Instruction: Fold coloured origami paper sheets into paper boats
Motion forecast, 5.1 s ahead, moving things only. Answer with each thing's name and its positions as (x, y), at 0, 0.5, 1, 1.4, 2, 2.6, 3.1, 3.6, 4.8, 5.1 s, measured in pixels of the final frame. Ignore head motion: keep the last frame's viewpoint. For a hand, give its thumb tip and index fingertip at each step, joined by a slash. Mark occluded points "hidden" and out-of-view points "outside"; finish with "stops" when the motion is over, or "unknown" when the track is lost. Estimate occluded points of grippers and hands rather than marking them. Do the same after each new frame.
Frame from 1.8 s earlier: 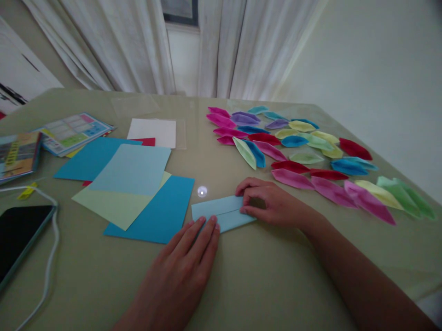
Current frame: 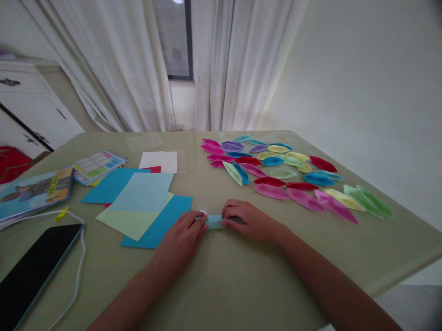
light blue origami paper with creases: (215, 222) (216, 229) (217, 234) (221, 246) (225, 232) (218, 225) (222, 228) (215, 219) (208, 221) (206, 219)
left hand: (203, 224)/(207, 220) (204, 230)/(203, 228) (206, 235)/(208, 232) (226, 251)/(234, 254) (226, 249)/(236, 258) (207, 224)/(214, 225) (211, 231)/(215, 225) (209, 233)/(208, 219) (194, 240)/(208, 233) (199, 246)/(209, 247)
right hand: (221, 223)/(223, 224) (224, 231)/(224, 219) (224, 231)/(229, 223) (220, 242)/(221, 238) (235, 194)/(230, 208) (228, 205)/(226, 208) (225, 216)/(222, 195) (223, 214)/(229, 189) (221, 249)/(218, 250) (216, 246)/(216, 245)

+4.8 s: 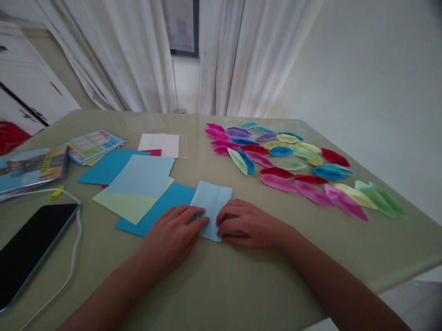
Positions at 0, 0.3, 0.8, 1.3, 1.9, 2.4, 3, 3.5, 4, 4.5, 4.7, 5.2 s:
left hand: (195, 227)/(209, 221) (200, 233)/(210, 234) (195, 236)/(211, 237) (193, 237)/(212, 239) (195, 237)/(213, 237) (192, 241)/(217, 237) (189, 241)/(219, 237) (185, 242)/(217, 233) (191, 239)/(216, 235) (190, 232)/(206, 230) (185, 228)/(195, 226) (201, 226)/(206, 222)
right hand: (222, 238)/(220, 239) (218, 235)/(218, 234) (216, 228)/(220, 225) (216, 226)/(220, 224) (217, 225)/(220, 224) (219, 225)/(217, 213) (226, 222)/(222, 220) (222, 225)/(224, 224) (225, 216)/(222, 210) (224, 226)/(215, 231) (224, 227)/(215, 232) (219, 230)/(215, 219)

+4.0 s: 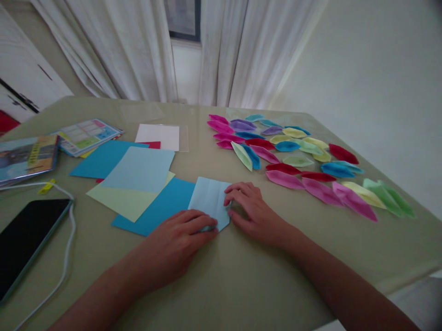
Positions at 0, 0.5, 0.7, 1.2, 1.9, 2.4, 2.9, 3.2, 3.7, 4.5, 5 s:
light blue origami paper with creases: (209, 202) (208, 208) (207, 208) (215, 201) (211, 192) (208, 198) stops
left hand: (193, 237)/(220, 234) (193, 231)/(209, 228) (187, 226)/(197, 224) (204, 224)/(209, 220) (202, 220)/(211, 208) (208, 224)/(211, 217) (208, 227)/(208, 225) (207, 220)/(206, 223) (205, 219)/(204, 220) stops
right hand: (229, 214)/(226, 208) (228, 224)/(219, 230) (228, 226)/(219, 231) (223, 229)/(219, 217) (220, 221)/(215, 205) (218, 229)/(212, 213) (218, 229)/(216, 223) (218, 230)/(218, 224) (221, 229)/(218, 226) (221, 225)/(218, 225) (219, 235)/(217, 227)

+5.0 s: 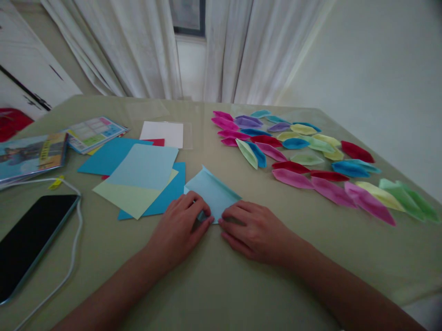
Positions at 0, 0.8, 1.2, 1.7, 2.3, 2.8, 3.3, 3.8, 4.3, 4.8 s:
light blue origami paper with creases: (212, 196) (212, 197) (213, 197) (219, 202) (219, 202) (219, 203) (212, 201) stops
left hand: (209, 216)/(208, 217) (208, 218)/(208, 215) (207, 218)/(212, 217) (203, 219)/(210, 217) (205, 220)/(209, 217) (205, 220)/(209, 217) (199, 215)/(207, 206) (200, 227)/(225, 226) (206, 231)/(224, 230) (203, 228)/(228, 227)
right hand: (222, 234)/(220, 226) (222, 232)/(225, 228) (222, 233)/(225, 230) (227, 221)/(232, 219) (227, 220)/(233, 220) (227, 221)/(234, 221) (242, 215)/(225, 215) (233, 222)/(231, 222) (229, 215)/(233, 215) (229, 215)/(232, 214)

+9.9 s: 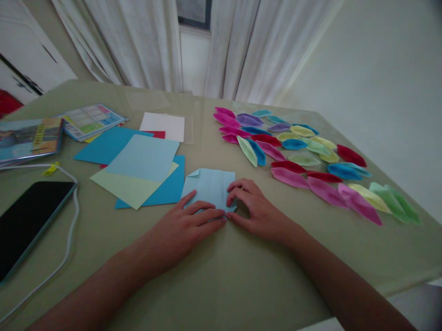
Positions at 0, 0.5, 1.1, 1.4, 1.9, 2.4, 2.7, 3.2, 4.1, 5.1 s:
light blue origami paper with creases: (209, 193) (209, 193) (210, 194) (216, 184) (214, 188) stops
left hand: (204, 225)/(226, 221) (201, 225)/(226, 223) (209, 231)/(225, 228) (203, 209)/(208, 206) (207, 215)/(208, 206) (206, 210)/(207, 206) (212, 216)/(210, 217) (209, 221)/(217, 217) stops
right hand: (228, 214)/(229, 206) (233, 208)/(232, 201) (239, 198)/(233, 195) (231, 204)/(230, 199) (223, 224)/(222, 211) (223, 217)/(221, 213) (222, 216)/(224, 215) (225, 214)/(225, 215) (233, 217)/(229, 219) (230, 224)/(222, 220)

